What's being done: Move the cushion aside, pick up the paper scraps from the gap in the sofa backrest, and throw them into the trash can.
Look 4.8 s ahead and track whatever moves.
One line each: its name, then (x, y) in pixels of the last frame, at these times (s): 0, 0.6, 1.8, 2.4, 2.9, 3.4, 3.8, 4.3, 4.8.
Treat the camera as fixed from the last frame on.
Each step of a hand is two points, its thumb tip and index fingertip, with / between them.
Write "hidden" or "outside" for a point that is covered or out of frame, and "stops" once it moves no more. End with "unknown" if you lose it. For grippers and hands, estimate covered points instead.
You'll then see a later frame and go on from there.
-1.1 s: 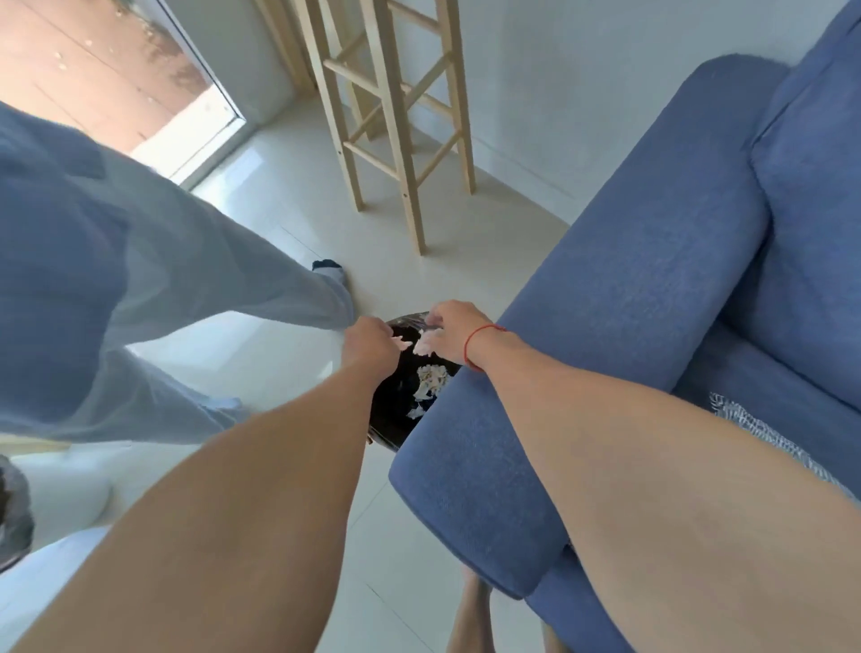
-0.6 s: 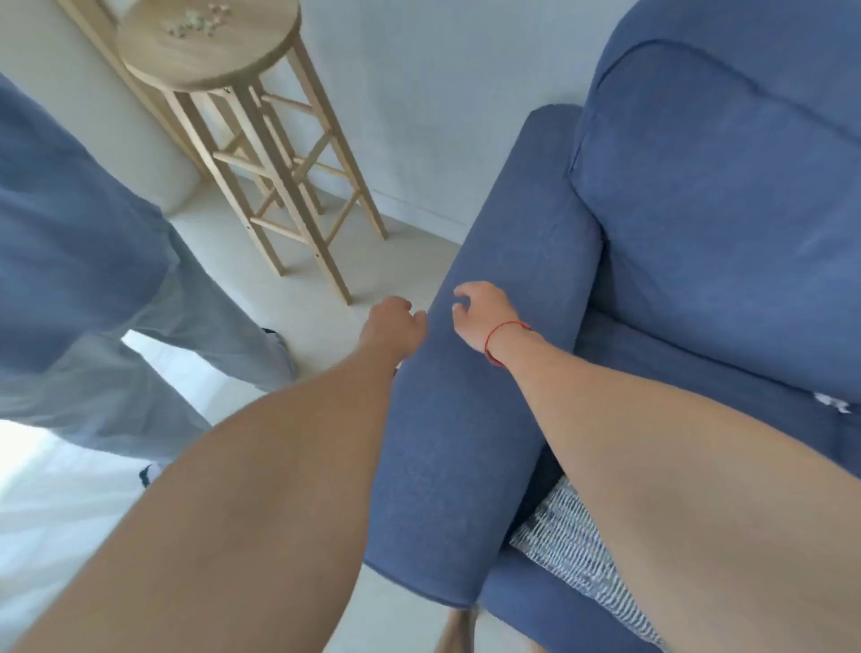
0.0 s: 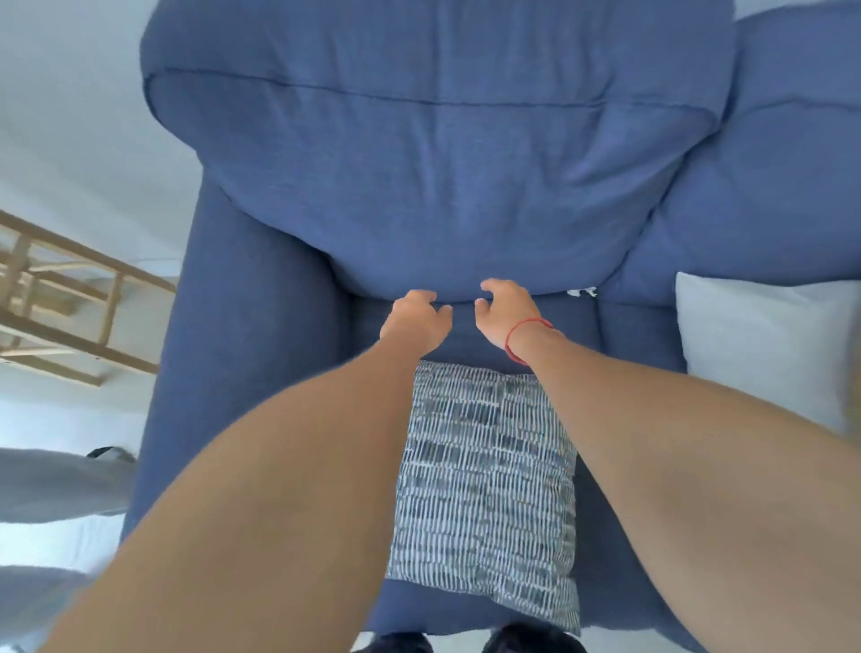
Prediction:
small white paper scrap: (574, 292) (574, 292) hidden (577, 299) (427, 322) (185, 403) (80, 482) (70, 549) hidden
twisted white paper scrap: (591, 291) (591, 291) hidden (607, 298) (457, 307) (224, 386) (112, 454) (94, 536) hidden
left hand: (448, 304)/(435, 295) (551, 320)/(540, 308) (582, 317)/(571, 288) (572, 296)/(566, 296) (416, 324)/(425, 327) (177, 405)/(181, 408) (58, 489)/(66, 481) (43, 563)/(51, 552) (142, 403)/(151, 394)
right hand: (484, 299)/(485, 292) (587, 316)/(585, 309) (600, 308)/(583, 292) (617, 297)/(606, 292) (463, 300)/(455, 306) (225, 379)/(224, 385) (115, 442)/(119, 450) (88, 495)/(78, 487) (188, 372)/(195, 342)

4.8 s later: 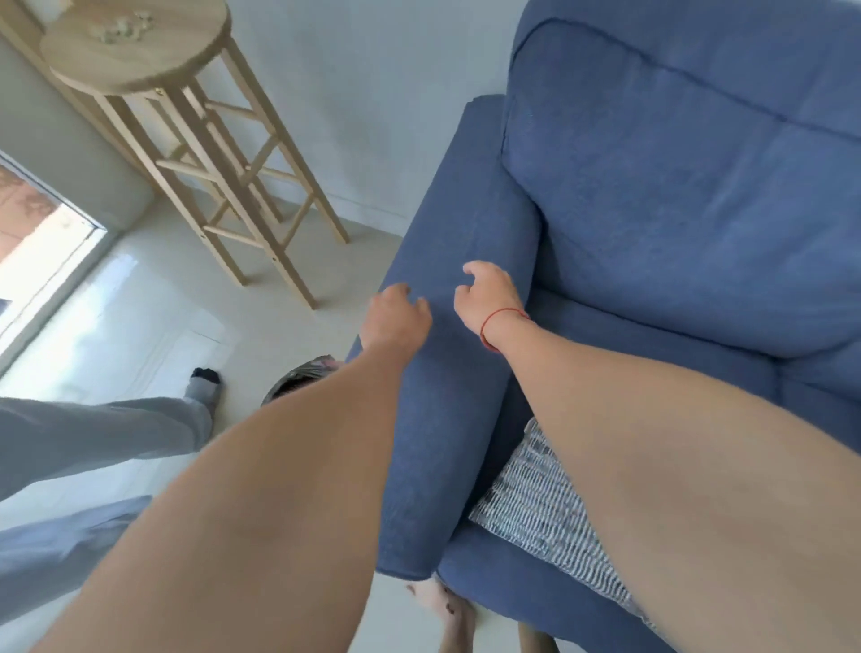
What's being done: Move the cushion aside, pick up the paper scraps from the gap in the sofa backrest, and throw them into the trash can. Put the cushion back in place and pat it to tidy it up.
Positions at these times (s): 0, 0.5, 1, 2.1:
blue and white patterned cushion: (565, 518) (565, 518) (572, 502) (665, 281)
left hand: (418, 298)/(415, 295) (622, 400)/(593, 381) (630, 426)/(566, 404) (659, 245)/(646, 210)
right hand: (466, 286)/(467, 263) (690, 406)/(702, 404) (694, 453)/(755, 487) (825, 283)/outside

